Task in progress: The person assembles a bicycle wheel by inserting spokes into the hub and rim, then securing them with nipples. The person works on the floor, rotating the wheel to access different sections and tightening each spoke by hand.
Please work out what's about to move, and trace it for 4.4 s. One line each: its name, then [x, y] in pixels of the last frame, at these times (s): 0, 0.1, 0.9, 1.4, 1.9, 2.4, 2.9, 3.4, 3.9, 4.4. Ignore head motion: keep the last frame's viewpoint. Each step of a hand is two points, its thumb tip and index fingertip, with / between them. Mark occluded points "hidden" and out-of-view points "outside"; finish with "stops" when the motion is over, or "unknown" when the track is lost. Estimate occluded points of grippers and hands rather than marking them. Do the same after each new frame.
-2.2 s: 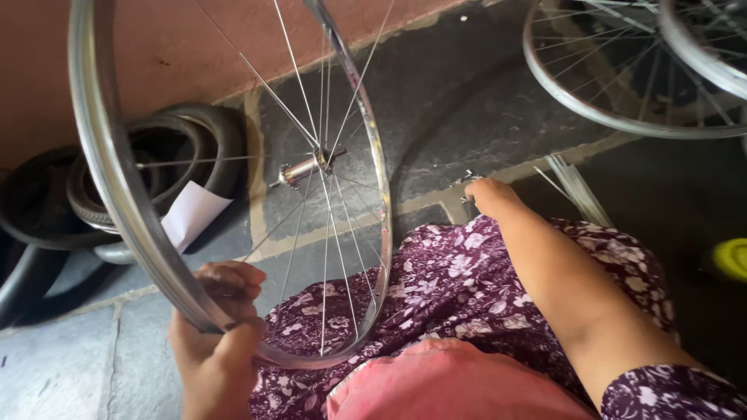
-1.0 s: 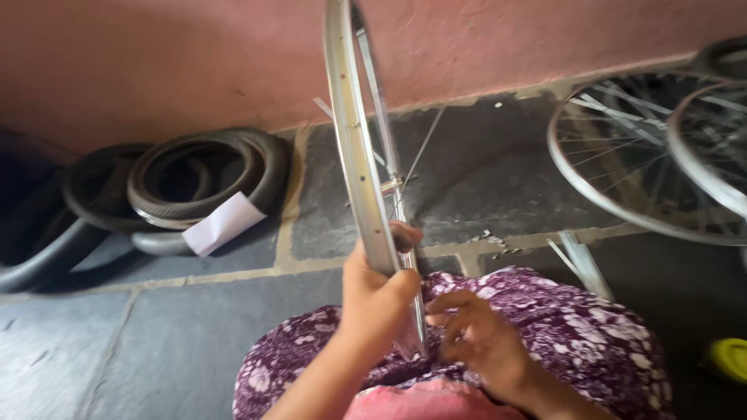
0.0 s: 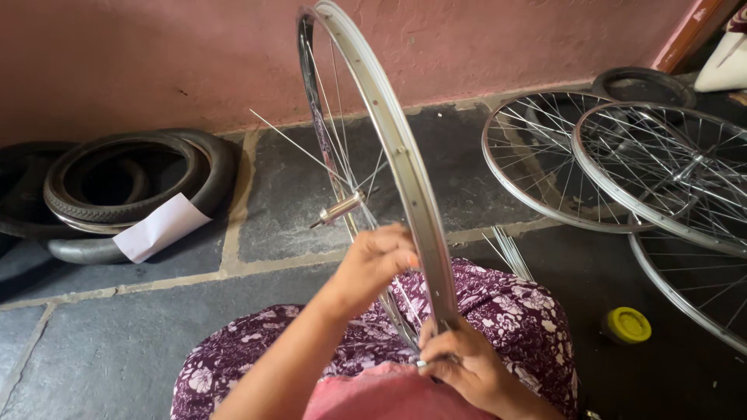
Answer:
partly laced silver bicycle wheel: [376, 192] [381, 190] [353, 191] [361, 188] [358, 193] [356, 191] [355, 192] [356, 194] [363, 192] [363, 193]
small silver spoke nipple: [420, 364] [426, 376] [464, 280] hidden hidden hidden hidden hidden hidden hidden
left hand: [417, 260]/[419, 266] [429, 287]/[426, 288] [394, 250]/[403, 250] [408, 240]/[419, 237] [400, 238]/[411, 232] [404, 239]/[413, 238] [401, 243]/[413, 232] [397, 248]/[405, 229] [402, 249]/[412, 238] [405, 247]/[417, 233]
right hand: [423, 372]/[427, 361] [424, 382]/[429, 368] [467, 287]/[467, 274] [430, 251]/[422, 231] [421, 250]/[412, 231] [419, 252]/[413, 237] [422, 263]/[411, 244] [420, 257]/[413, 242] [382, 230]/[401, 164] [376, 224]/[389, 146]

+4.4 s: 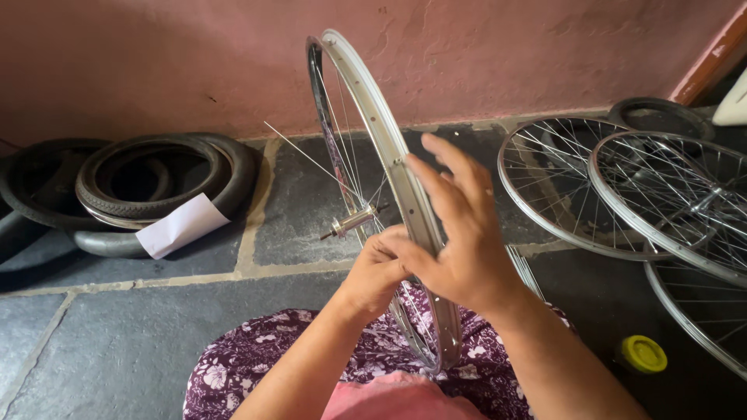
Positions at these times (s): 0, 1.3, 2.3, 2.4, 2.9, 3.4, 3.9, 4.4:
partly laced silver bicycle wheel: [382, 204] [374, 208] [371, 209] [370, 209] [371, 209] [374, 210] [371, 209] [302, 180]
left hand: [419, 259]/[432, 246] [409, 269]/[439, 263] [406, 274]/[418, 254] [409, 273]/[425, 259] [411, 273]/[425, 254] [418, 269]/[435, 264] [475, 313]/[403, 240] [248, 231]/[242, 173]
right hand: [395, 234]/[414, 161] [409, 252]/[403, 249] [403, 259]/[399, 256] [403, 259]/[399, 256] [403, 259]/[400, 254] [406, 261]/[402, 255] [406, 263]/[404, 256] [405, 270]/[404, 262]

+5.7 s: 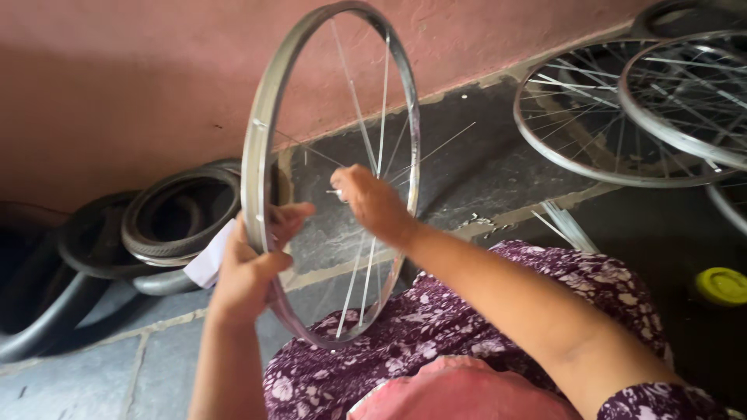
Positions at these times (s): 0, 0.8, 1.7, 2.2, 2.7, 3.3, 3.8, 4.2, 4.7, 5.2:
partly laced silver bicycle wheel: [336, 175] [352, 179] [361, 173] [348, 184] [350, 200] [333, 198] [349, 196] [369, 191] [394, 194] [396, 193]
left hand: [286, 264]/[282, 218] [318, 295]/[314, 252] [362, 317]/[357, 298] [328, 229]/[336, 202] [334, 304]/[339, 270] [310, 317]/[316, 271] [331, 316]/[332, 284] [409, 263]/[402, 247] [444, 277]/[462, 259] [470, 265]/[474, 256]
right hand: [347, 191]/[335, 178] [347, 182]/[362, 187] [355, 196]/[350, 191] [370, 215]/[362, 209] [513, 212]/[514, 206] [489, 240]/[493, 239] [477, 228]/[481, 227] [465, 258]/[461, 265] [477, 356]/[471, 346] [481, 362]/[479, 353]

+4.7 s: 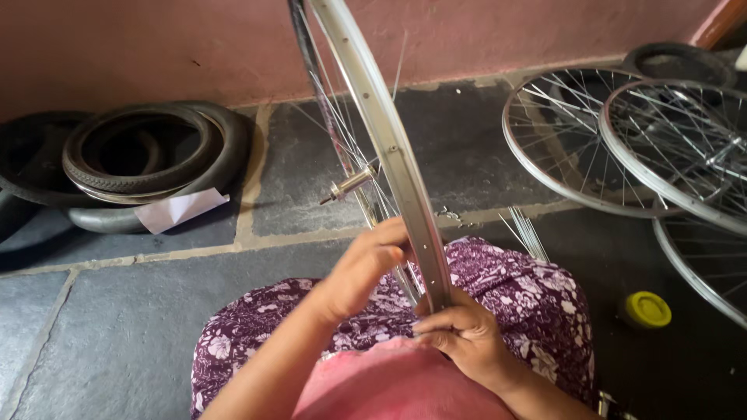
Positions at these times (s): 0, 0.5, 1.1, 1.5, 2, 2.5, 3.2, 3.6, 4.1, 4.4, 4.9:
small silver spoke nipple: [417, 336] [421, 341] [445, 304] [466, 272] hidden hidden hidden hidden hidden hidden hidden
left hand: [406, 259]/[428, 245] [433, 253]/[439, 246] [424, 255]/[437, 255] [426, 255]/[433, 253] [424, 257]/[434, 255] [435, 250]/[442, 249] [434, 242]/[442, 238] [435, 247]/[444, 240] [435, 246]/[445, 240] [437, 246]/[446, 243] [437, 246]/[452, 239]
right hand: [421, 340]/[418, 330] [424, 347]/[424, 338] [483, 306]/[483, 299] [469, 273]/[476, 264] [441, 271]/[444, 264] [450, 256]/[457, 249] [452, 255]/[449, 245] [453, 251]/[456, 243] [456, 249]/[456, 241] [452, 257]/[450, 248] [464, 266]/[451, 251]

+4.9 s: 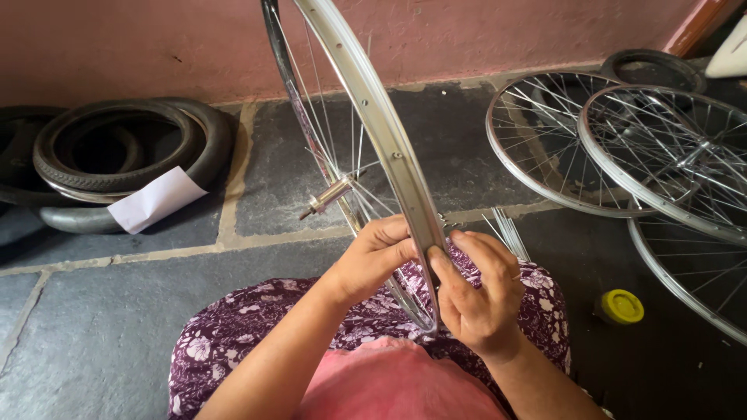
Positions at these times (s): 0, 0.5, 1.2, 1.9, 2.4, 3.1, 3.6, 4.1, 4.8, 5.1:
partly laced silver bicycle wheel: [355, 169] [355, 169] [353, 168] [351, 167] [364, 163] [340, 156] [294, 138] [318, 137] [337, 135] [342, 134]
left hand: [421, 246]/[436, 239] [419, 252]/[435, 239] [418, 246]/[431, 250] [414, 254]/[421, 248] [420, 244]/[432, 242] [374, 208]/[346, 154] [239, 189]/[237, 130] [238, 227]/[251, 161] [247, 199]/[267, 150] [252, 203]/[272, 151]
right hand: [447, 266]/[434, 250] [448, 267]/[433, 249] [414, 314]/[431, 280] [418, 313]/[434, 289] [420, 310]/[437, 283] [359, 306]/[372, 271] [384, 259]/[377, 247] [321, 204]/[316, 177] [410, 161]/[414, 163] [406, 146]/[408, 131]

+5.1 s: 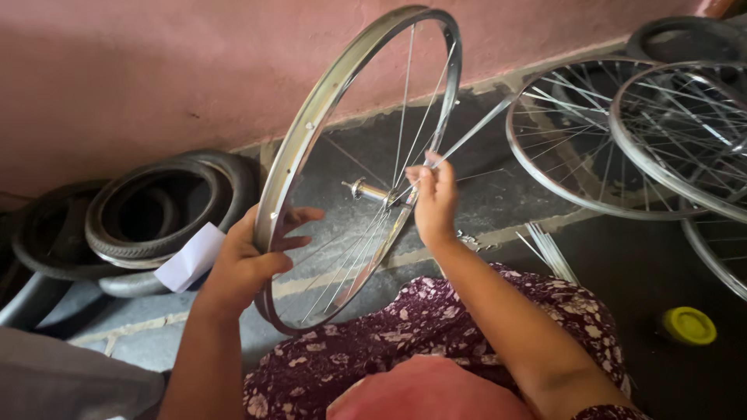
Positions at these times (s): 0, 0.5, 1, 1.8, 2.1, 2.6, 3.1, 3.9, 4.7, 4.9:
partly laced silver bicycle wheel: [360, 175] [348, 177] [349, 184] [358, 190] [329, 206] [292, 221] [300, 220] [299, 213] [383, 201] [395, 208]
left hand: [283, 265]/[295, 210] [294, 277]/[296, 216] [298, 312]/[298, 260] [330, 280]/[313, 218] [272, 301]/[279, 260] [238, 365]/[245, 322] [239, 367]/[241, 335] [256, 338]/[265, 302] [434, 292]/[423, 252] [448, 272]/[457, 259]
right hand: [425, 170]/[426, 155] [356, 199]/[327, 171] [348, 185]/[352, 169] [340, 221]/[337, 211] [434, 216]/[425, 206] [460, 242]/[459, 242] [455, 244]/[459, 244] [446, 223]/[444, 217] [451, 387]/[445, 381] [487, 398]/[477, 388]

